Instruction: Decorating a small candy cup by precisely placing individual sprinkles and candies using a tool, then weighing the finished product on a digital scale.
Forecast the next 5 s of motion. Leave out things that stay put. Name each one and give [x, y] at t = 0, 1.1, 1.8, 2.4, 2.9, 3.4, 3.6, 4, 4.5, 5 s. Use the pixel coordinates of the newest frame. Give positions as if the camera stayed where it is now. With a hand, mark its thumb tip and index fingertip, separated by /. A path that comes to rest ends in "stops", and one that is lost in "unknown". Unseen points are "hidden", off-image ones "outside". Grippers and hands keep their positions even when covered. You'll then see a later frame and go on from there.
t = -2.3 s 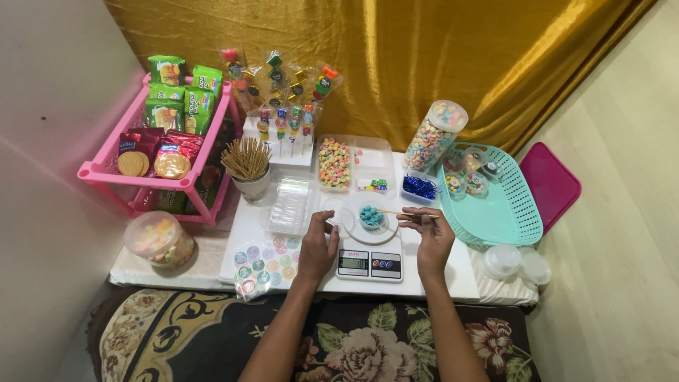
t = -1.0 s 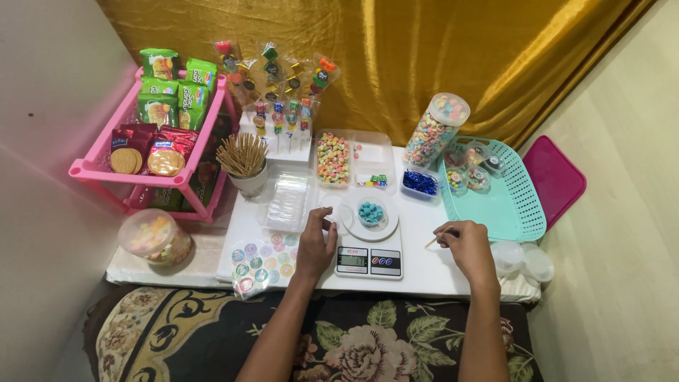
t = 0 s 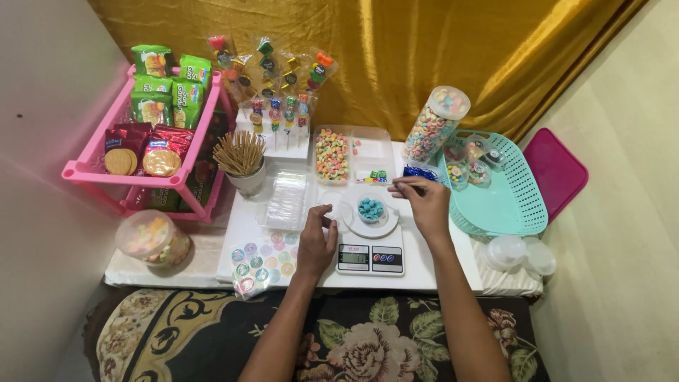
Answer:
pair of thin wooden chopsticks: [405, 188] [357, 153] [386, 164] [409, 207] [369, 146] [349, 135] [349, 137] [378, 145] [412, 201] [343, 159]
right hand: [400, 187]/[392, 181] [351, 154]/[344, 152] [394, 164]/[389, 163] [414, 202]/[403, 207] [363, 146]/[357, 147] [344, 136]/[337, 135] [341, 138]/[334, 136] [375, 142]/[367, 143] [415, 196]/[406, 201] [340, 160]/[334, 162]

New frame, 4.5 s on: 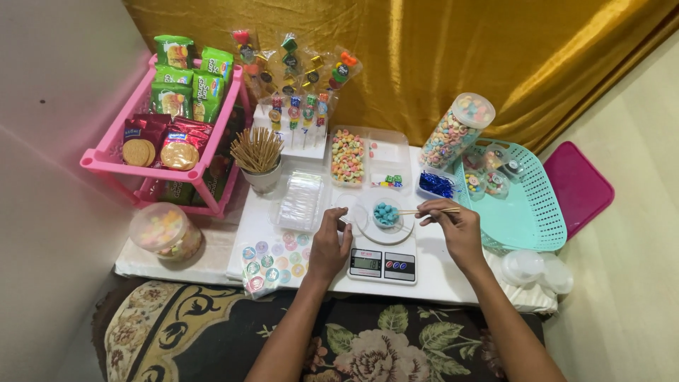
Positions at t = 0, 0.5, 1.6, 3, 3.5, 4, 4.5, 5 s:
pair of thin wooden chopsticks: [428, 211] [359, 164] [366, 146] [421, 203] [409, 186] [364, 151] [356, 158] [355, 158]
right hand: [431, 206]/[422, 210] [355, 164]/[349, 166] [361, 145]/[356, 150] [427, 198]/[417, 202] [401, 182]/[393, 189] [357, 151]/[354, 157] [349, 161]/[350, 166] [349, 159]/[348, 163]

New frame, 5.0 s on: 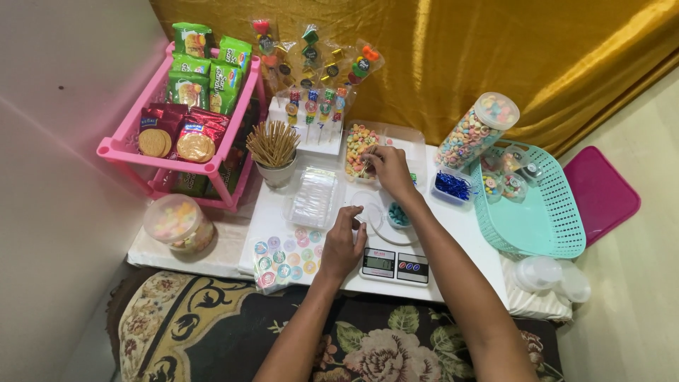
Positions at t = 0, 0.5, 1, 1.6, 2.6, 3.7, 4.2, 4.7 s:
pair of thin wooden chopsticks: [370, 156] [401, 151] [406, 168] [413, 165] [387, 171] [397, 159] [382, 166] [376, 163]
right hand: [365, 157]/[364, 160] [401, 148]/[391, 153] [420, 161]/[413, 164] [421, 156]/[416, 166] [381, 164]/[376, 166] [397, 157]/[390, 161] [375, 162]/[372, 163] [372, 164]/[370, 167]

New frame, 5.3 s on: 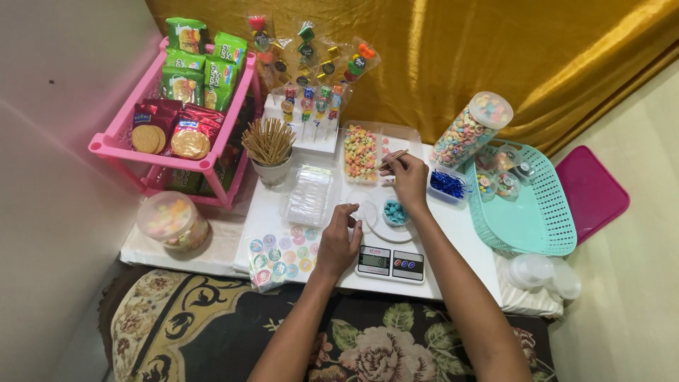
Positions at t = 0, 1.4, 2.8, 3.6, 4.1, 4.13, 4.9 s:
pair of thin wooden chopsticks: [392, 160] [377, 166] [392, 165] [376, 166] [372, 167] [372, 167] [439, 220]
right hand: [390, 159]/[384, 162] [372, 162]/[369, 169] [389, 163]/[383, 166] [370, 167]/[367, 169] [368, 168]/[366, 171] [369, 168]/[367, 170] [443, 218]/[434, 216]

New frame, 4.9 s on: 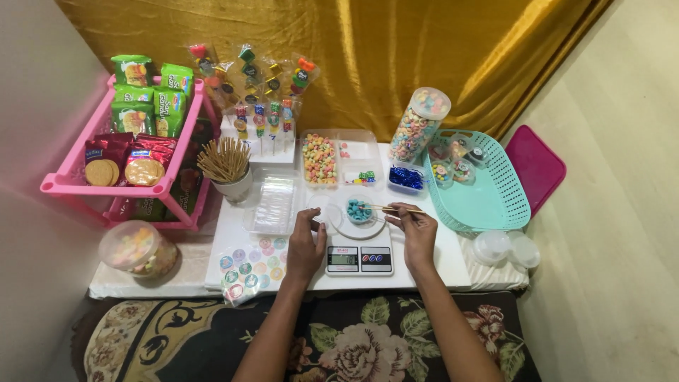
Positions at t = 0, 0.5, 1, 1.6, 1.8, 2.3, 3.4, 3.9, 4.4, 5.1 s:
pair of thin wooden chopsticks: [397, 209] [395, 209] [398, 210] [374, 180] [359, 161] [337, 139] [338, 139] [331, 131] [319, 135] [396, 200]
right hand: [400, 207]/[393, 206] [401, 205]/[391, 205] [406, 206]/[398, 209] [372, 177]/[369, 178] [350, 162]/[347, 160] [326, 141]/[323, 137] [326, 142]/[321, 138] [321, 132]/[318, 134] [311, 138]/[309, 136] [398, 198]/[393, 200]

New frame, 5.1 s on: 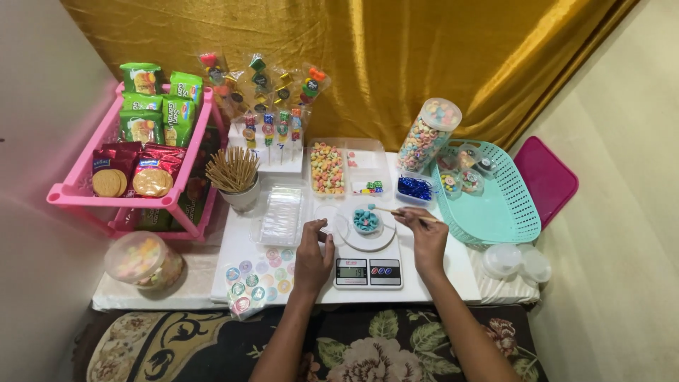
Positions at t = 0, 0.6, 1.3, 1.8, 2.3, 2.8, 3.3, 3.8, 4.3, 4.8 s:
pair of thin wooden chopsticks: [405, 214] [410, 228] [355, 168] [357, 179] [352, 173] [355, 164] [357, 167] [354, 168] [399, 191] [387, 182]
right hand: [407, 212]/[402, 214] [409, 223]/[399, 222] [345, 168]/[344, 169] [356, 177]/[349, 178] [353, 170]/[342, 174] [355, 164]/[347, 168] [357, 165]/[348, 170] [354, 164]/[345, 169] [413, 180]/[400, 187] [387, 175]/[378, 180]

